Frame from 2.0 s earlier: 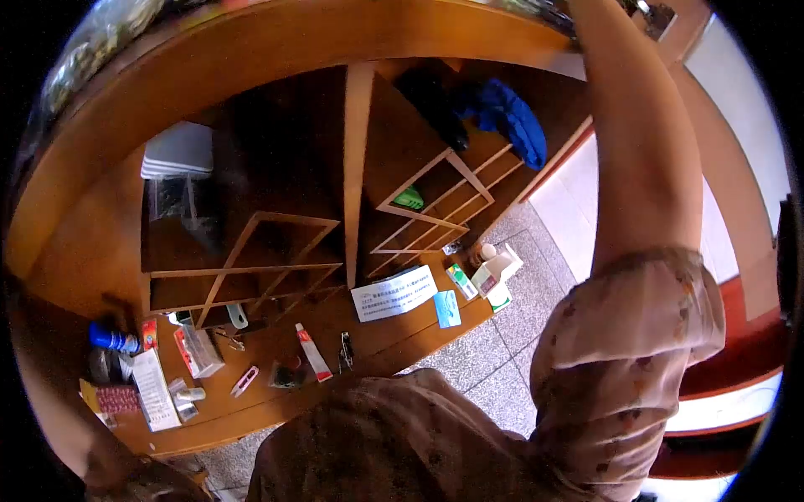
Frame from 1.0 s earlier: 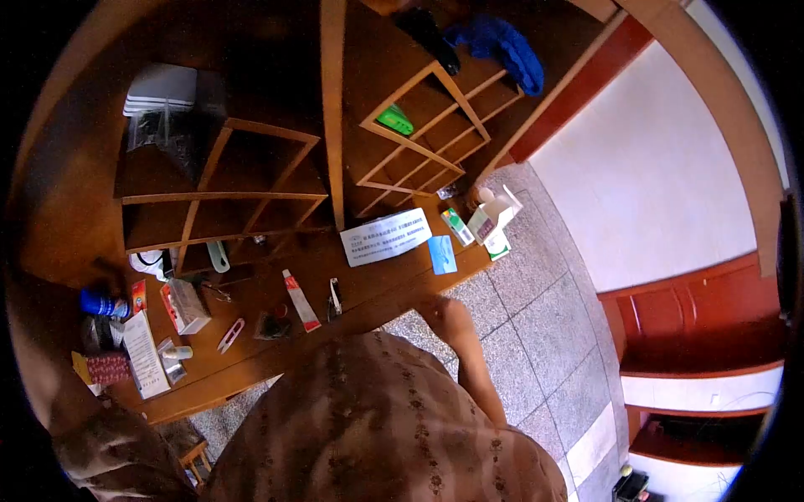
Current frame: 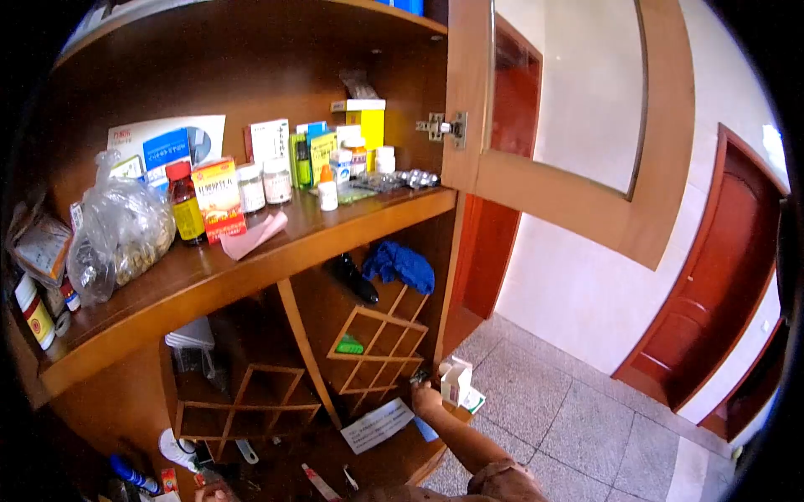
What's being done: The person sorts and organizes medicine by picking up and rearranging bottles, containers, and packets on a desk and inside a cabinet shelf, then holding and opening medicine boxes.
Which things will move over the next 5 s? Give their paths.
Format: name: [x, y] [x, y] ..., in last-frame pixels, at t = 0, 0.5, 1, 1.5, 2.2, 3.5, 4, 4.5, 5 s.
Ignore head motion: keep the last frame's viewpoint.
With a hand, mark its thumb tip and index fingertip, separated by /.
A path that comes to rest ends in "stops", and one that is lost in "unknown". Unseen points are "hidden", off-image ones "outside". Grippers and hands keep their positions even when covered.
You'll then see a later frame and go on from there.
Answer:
slim green and white medicine box: [418, 380] [444, 330] [385, 147] [374, 152] stops
left hand: [224, 493]/[212, 481] [244, 492]/[244, 484] [262, 501]/[264, 489] [256, 498]/[255, 488] [259, 496]/[255, 485] [243, 495]/[250, 496] [248, 497]/[254, 499] [243, 492]/[263, 501] [241, 497]/[252, 500]
right hand: [415, 395]/[416, 383] [448, 330]/[444, 301] [386, 133]/[399, 115] [370, 142]/[379, 131] [385, 140]/[376, 127] [373, 138]/[366, 129] [378, 131]/[378, 127] [371, 137]/[377, 124] [373, 138]/[375, 129]

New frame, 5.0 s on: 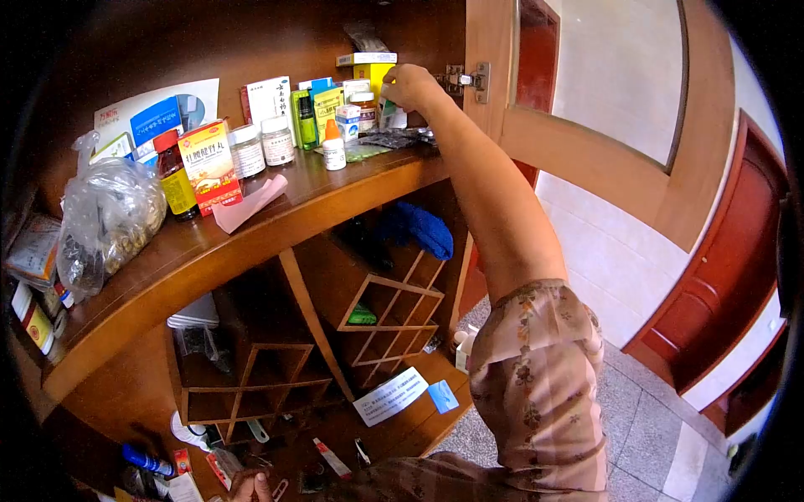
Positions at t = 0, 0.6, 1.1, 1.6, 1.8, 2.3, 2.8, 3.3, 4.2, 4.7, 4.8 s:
slim green and white medicine box: [388, 108] [382, 107] [375, 75] [395, 87] [389, 110] [381, 108] hidden hidden hidden hidden hidden
left hand: [253, 478]/[263, 480] [257, 478]/[263, 475] [263, 478]/[268, 474] [262, 479]/[261, 470] [261, 488]/[257, 472] [265, 490]/[259, 484] unknown
right hand: [383, 91]/[385, 83] [380, 96]/[390, 76] [373, 67]/[385, 57] [390, 92]/[395, 86] [382, 94]/[394, 86] [382, 89]/[377, 86] unknown

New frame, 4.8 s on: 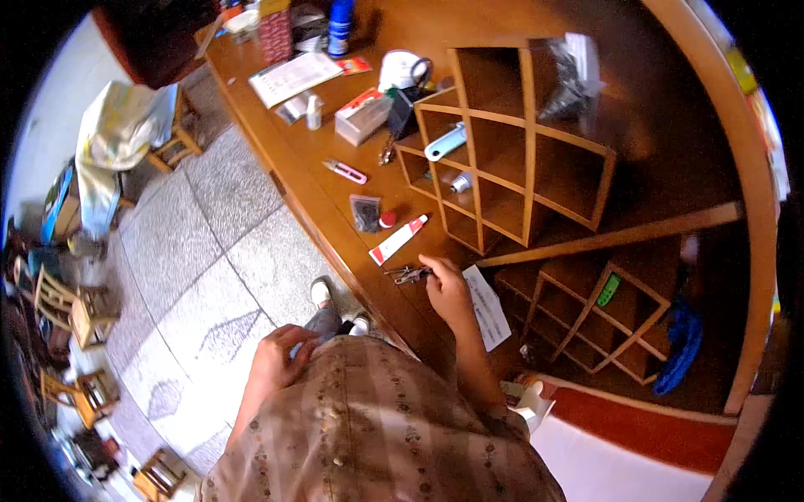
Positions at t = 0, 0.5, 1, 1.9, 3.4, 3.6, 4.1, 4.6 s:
red and white ointment tube: [398, 240] [392, 246] [417, 265] hidden [773, 247] stops
small red jar with lid: [387, 220] [387, 220] [387, 220] [387, 220] [444, 162] hidden hidden hidden
left hand: [314, 345]/[315, 338] [302, 373]/[297, 364] [369, 335]/[365, 306] unknown
right hand: [430, 276]/[425, 256] [405, 246]/[405, 231] [434, 271]/[439, 261] [542, 356]/[567, 317] [483, 334]/[484, 309] [469, 337]/[474, 309] [468, 330]/[463, 316] [456, 305]/[451, 289]

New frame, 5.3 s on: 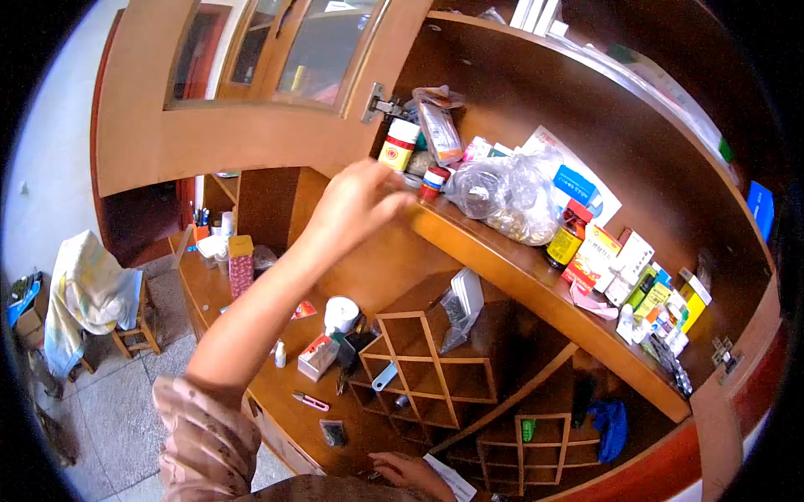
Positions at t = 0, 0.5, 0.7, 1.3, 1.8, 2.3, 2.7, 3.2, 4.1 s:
small red jar with lid: [432, 184] [434, 173] [400, 208] [340, 281] [304, 318] [307, 323] [312, 342] [316, 351] [341, 369]
left hand: [407, 203]/[391, 186] [431, 166]/[423, 153] [389, 210]/[395, 185] [313, 288]/[340, 267] [281, 326]/[308, 309] [308, 343]/[292, 318] [300, 356]/[303, 333] [294, 358]/[306, 342] [297, 384]/[301, 350]
right hand: [378, 471]/[372, 455] [402, 477]/[400, 466] [398, 469]/[394, 461] [462, 369]/[458, 356] [407, 182]/[413, 176] [306, 329]/[312, 303] [318, 352]/[309, 321] [328, 361]/[314, 332] [343, 389]/[338, 352]

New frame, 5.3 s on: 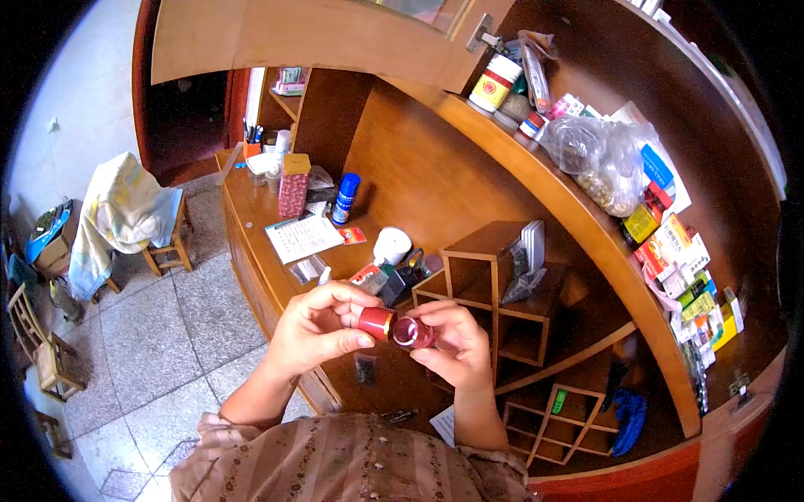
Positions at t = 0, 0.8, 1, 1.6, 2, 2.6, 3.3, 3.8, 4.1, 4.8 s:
small red jar with lid: [404, 331] [410, 333] [406, 320] [424, 270] [513, 113] [510, 111] stops
small red jar with lid: [531, 125] [531, 125] [531, 125] [531, 125] [533, 127] [525, 124] [556, 195] [435, 301] [424, 332] [431, 338]
left hand: [368, 344]/[372, 302] [401, 348]/[414, 304] [401, 337]/[397, 292] [440, 290]/[436, 251] [518, 119]/[509, 95] [510, 114]/[508, 91] [507, 136]/[503, 98] [426, 340]/[424, 284] [415, 364]/[410, 321] [383, 341]/[405, 326]
right hand: [416, 357]/[426, 320] [429, 343]/[417, 320] [413, 343]/[422, 314] [440, 308]/[460, 270] [546, 128]/[540, 124] [533, 126]/[533, 126] [567, 200]/[567, 166] [454, 329]/[451, 279] [437, 348]/[438, 318] [443, 367]/[455, 350]

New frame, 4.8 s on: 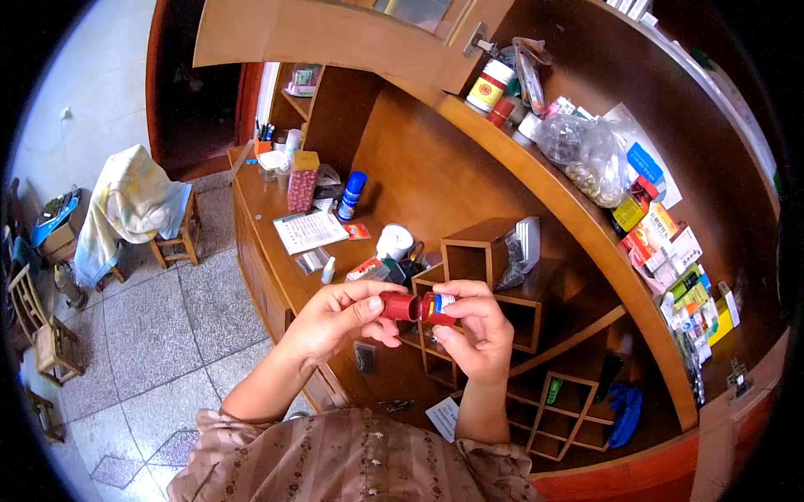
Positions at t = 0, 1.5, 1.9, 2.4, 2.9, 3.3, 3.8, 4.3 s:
small red jar with lid: [425, 307] [405, 311] [407, 301] [506, 140] [492, 103] [489, 105] [497, 113] [497, 113]
left hand: [379, 300]/[401, 293] [389, 319]/[399, 292] [393, 314]/[400, 284] [398, 267]/[393, 219] [372, 269]/[384, 262] [350, 315]/[360, 317] [339, 336]/[340, 351] [350, 306]/[340, 286]
right hand: [434, 330]/[445, 310] [413, 329]/[423, 305] [411, 317]/[431, 276] [508, 146]/[517, 133] [491, 95]/[499, 90] [490, 98]/[500, 91] [494, 95]/[496, 77] [520, 122]/[525, 95]

